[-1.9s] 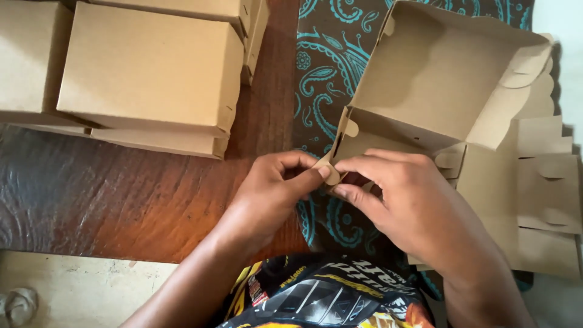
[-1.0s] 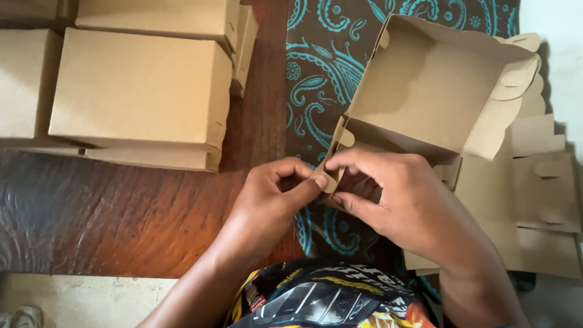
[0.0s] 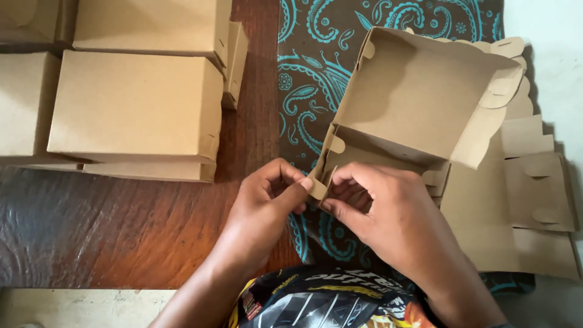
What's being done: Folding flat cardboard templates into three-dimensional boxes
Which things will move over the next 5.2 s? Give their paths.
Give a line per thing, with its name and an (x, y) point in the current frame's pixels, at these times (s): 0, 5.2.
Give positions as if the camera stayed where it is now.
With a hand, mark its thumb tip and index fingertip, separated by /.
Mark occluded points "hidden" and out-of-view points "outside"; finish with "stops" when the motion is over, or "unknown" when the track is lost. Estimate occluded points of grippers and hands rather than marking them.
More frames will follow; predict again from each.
small folded cardboard box with scalloped lid: (404, 148) (361, 130)

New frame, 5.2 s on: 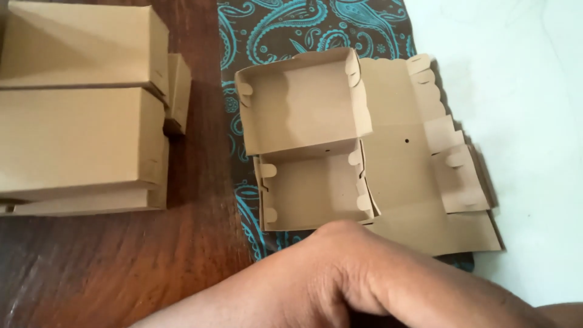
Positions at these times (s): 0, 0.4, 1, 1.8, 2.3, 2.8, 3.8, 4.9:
small folded cardboard box with scalloped lid: (307, 146) (307, 146) (307, 146) (308, 149) (291, 129) (286, 122) (296, 159) (282, 174)

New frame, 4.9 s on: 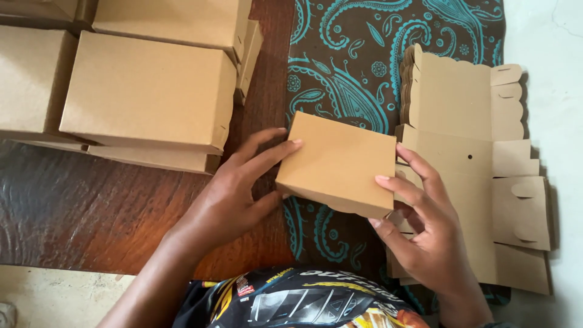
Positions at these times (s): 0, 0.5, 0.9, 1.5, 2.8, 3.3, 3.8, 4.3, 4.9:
small folded cardboard box with scalloped lid: (340, 164) (342, 161) (344, 159) (399, 122) hidden hidden (46, 67) stops
left hand: (283, 193)/(298, 144) (305, 206)/(301, 147) (306, 206)/(303, 145) (344, 209)/(344, 118) unknown
right hand: (376, 218)/(379, 183) (373, 212)/(382, 182) (377, 210)/(384, 179) (482, 191)/(476, 135) (406, 131)/(437, 97) (408, 134)/(438, 101) (364, 214)/(395, 155) (384, 217)/(403, 177) (395, 212)/(390, 167)

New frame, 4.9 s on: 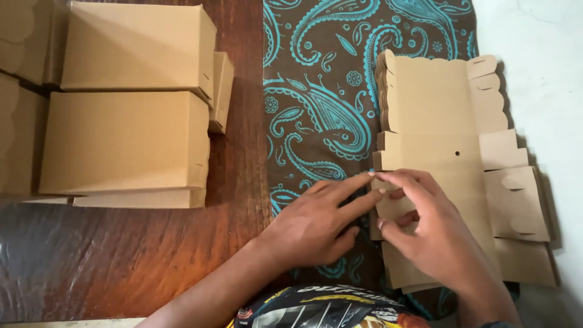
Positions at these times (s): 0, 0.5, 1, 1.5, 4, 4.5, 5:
flat cardboard box template with one hole: (444, 168) (440, 167) (437, 168) (437, 169) hidden (311, 148) (316, 149)
left hand: (352, 230)/(382, 194) (352, 230)/(375, 184) (351, 239)/(375, 186) (354, 237)/(380, 195) (355, 236)/(375, 205) (281, 164)/(305, 150) (269, 183)/(286, 160)
right hand: (386, 221)/(375, 176) (375, 221)/(371, 171) (374, 208)/(373, 174) (389, 204)/(385, 177) unknown

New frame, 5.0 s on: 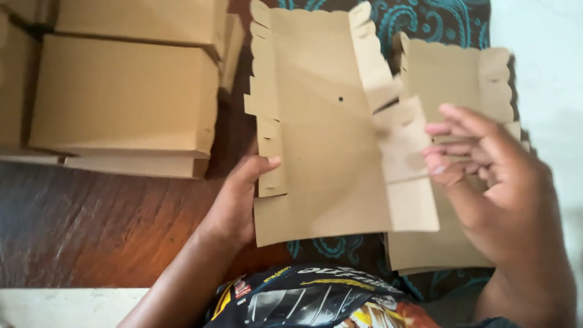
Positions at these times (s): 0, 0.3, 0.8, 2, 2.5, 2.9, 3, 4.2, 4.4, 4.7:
flat cardboard box template with one hole: (328, 126) (330, 131) (313, 154) (302, 154) (301, 154) (302, 152) (303, 152) (307, 159) stops
left hand: (277, 158)/(294, 137) (279, 158)/(273, 120) (282, 192)/(258, 138) (297, 152)/(294, 109) (290, 97)/(292, 27) (248, 102)/(239, 58) (249, 103)/(243, 49) (349, 93)/(360, 75) stops
right hand: (431, 165)/(446, 114) (469, 140)/(481, 109) (384, 75)/(396, 44) (364, 63)/(360, 49) (367, 65)/(361, 52) (368, 64)/(361, 51) (370, 63)/(363, 51) (360, 71)/(358, 40) stops

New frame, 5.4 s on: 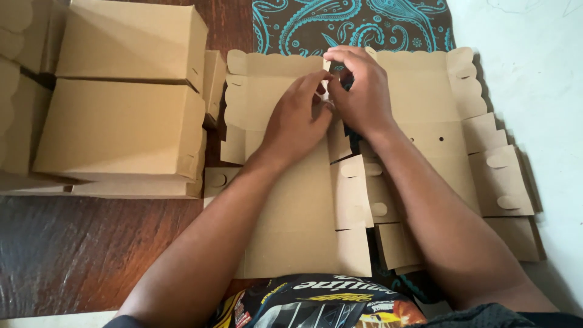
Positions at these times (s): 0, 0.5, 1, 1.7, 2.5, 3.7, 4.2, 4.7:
left hand: (324, 106)/(332, 80) (326, 105)/(328, 70) (329, 108)/(331, 70) (329, 114)/(336, 75) (329, 118)/(332, 80) (323, 102)/(327, 67) (315, 104)/(330, 82) (300, 102)/(306, 87)
right hand: (339, 79)/(325, 57) (340, 71)/(332, 57) (345, 67)/(336, 57) (343, 70)/(333, 62) (340, 72)/(331, 65) (341, 71)/(325, 78) (334, 77)/(345, 84) (344, 86)/(323, 85)

